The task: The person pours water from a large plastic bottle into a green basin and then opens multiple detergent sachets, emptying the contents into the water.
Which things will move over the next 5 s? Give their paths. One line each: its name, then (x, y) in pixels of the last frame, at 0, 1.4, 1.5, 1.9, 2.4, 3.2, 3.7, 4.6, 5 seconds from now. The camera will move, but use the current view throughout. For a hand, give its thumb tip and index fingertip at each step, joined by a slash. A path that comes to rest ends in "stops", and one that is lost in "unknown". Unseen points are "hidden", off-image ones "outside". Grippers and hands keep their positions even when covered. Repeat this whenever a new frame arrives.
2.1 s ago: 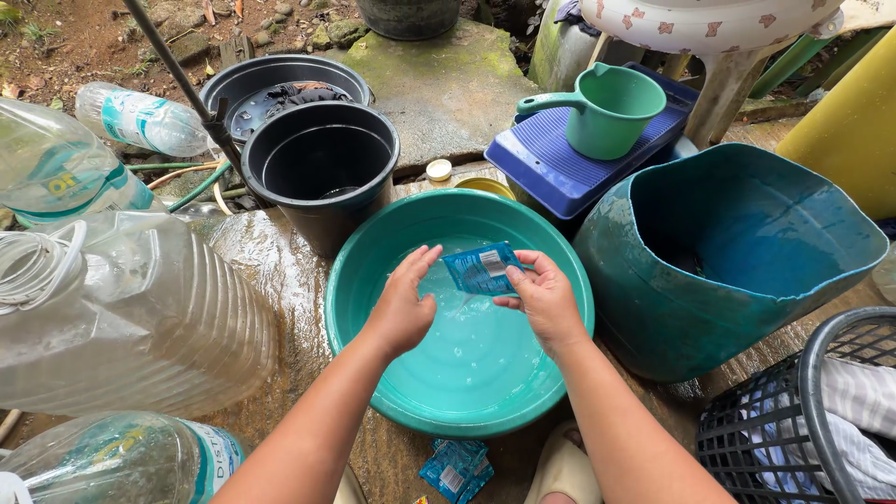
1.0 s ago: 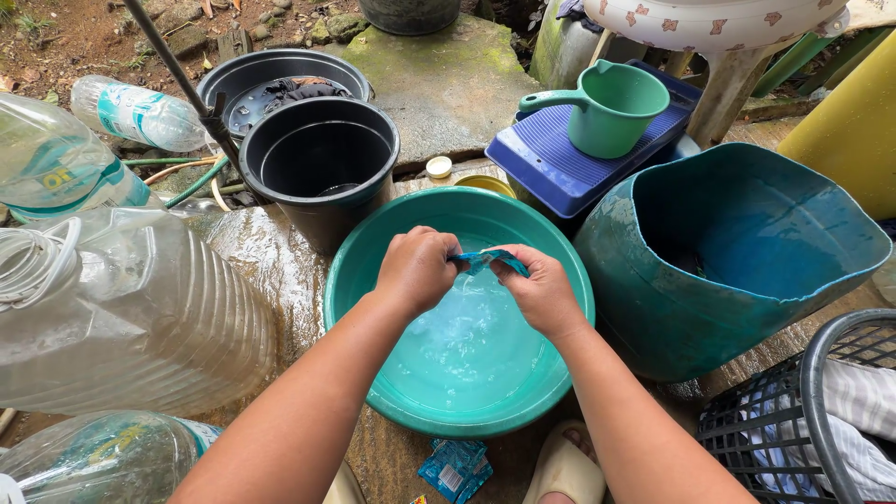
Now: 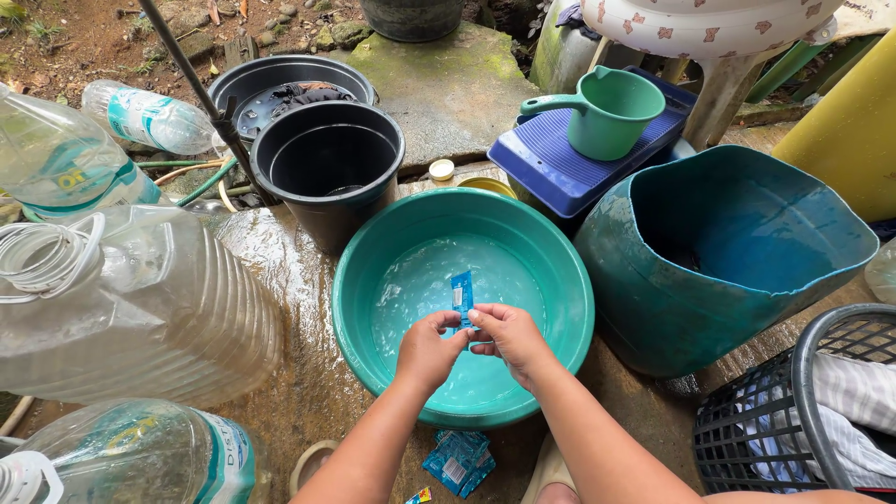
blue detergent sachet: (462, 300) (462, 335) (454, 336) (462, 346) (474, 343) (476, 360) (460, 342) (455, 350) (474, 325)
left hand: (471, 333)/(459, 319) (466, 347)/(469, 352) (470, 347)/(472, 357) (474, 350)/(464, 361) (464, 346)/(454, 354) (449, 346)/(445, 355) (446, 348)/(441, 349) (448, 356)/(445, 350) (444, 353)/(437, 342)
right hand: (473, 313)/(466, 312) (469, 360)/(469, 351) (470, 363)/(469, 354) (474, 360)/(474, 357) (490, 344)/(498, 350) (496, 338)/(502, 349) (470, 356)/(473, 348) (456, 364)/(457, 355) (477, 340)/(483, 324)

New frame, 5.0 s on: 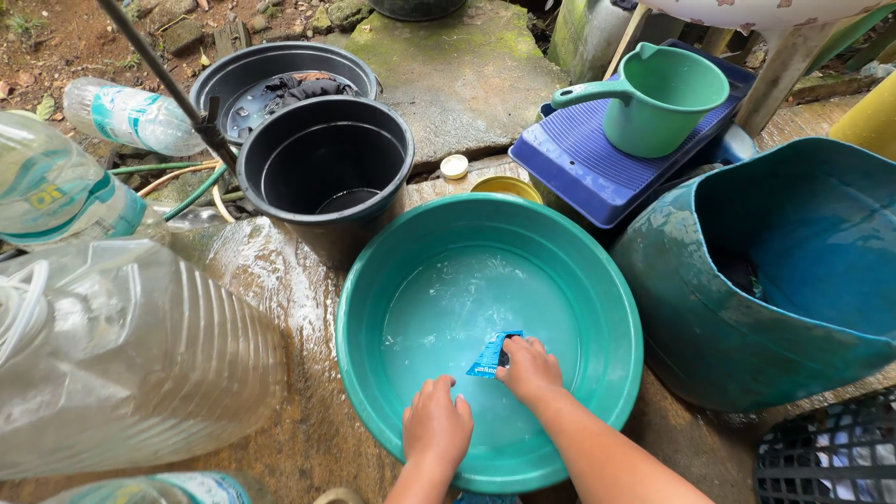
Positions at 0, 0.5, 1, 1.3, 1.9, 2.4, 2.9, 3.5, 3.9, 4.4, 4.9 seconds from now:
blue detergent sachet: (493, 356) (478, 344) (481, 349) (479, 386) (471, 430) (464, 406) (475, 406) (511, 362) (497, 372) (490, 431) (380, 433)
left hand: (460, 399)/(451, 384) (459, 394)/(454, 372) (457, 394)/(450, 374) (457, 396)/(449, 377) (473, 377)/(492, 406) (464, 386)/(479, 400) (459, 378)/(482, 393) (496, 345)/(487, 346) (474, 349)/(478, 353) (482, 388)/(481, 385) (359, 412)/(358, 447)
right hand: (497, 374)/(503, 354) (478, 367)/(481, 351) (485, 373)/(488, 362) (487, 399)/(504, 385) (493, 449)/(491, 424) (455, 467)/(465, 434) (462, 450)/(475, 442) (516, 347)/(502, 350) (507, 352)/(492, 351) (508, 408)/(500, 408) (378, 462)/(378, 452)

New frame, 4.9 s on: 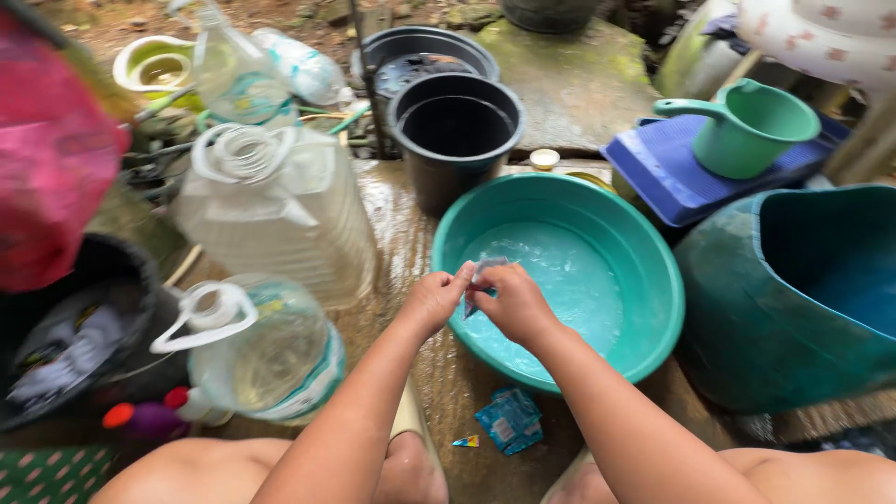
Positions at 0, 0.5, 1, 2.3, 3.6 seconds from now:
blue detergent sachet: (479, 284) (384, 273) (402, 303) (273, 333) (296, 238)
large distilled water bottle with teal label and white handle: (269, 350) (269, 350) (299, 358) (369, 335) (409, 300)
left hand: (469, 265)/(456, 297) (341, 296)/(355, 282) (411, 324)/(411, 334) (268, 348)/(278, 347) (276, 254)/(291, 260)
right hand: (475, 298)/(477, 293) (299, 334)/(273, 296) (241, 330)/(264, 319) (452, 250)/(450, 242) (571, 291)/(569, 299)

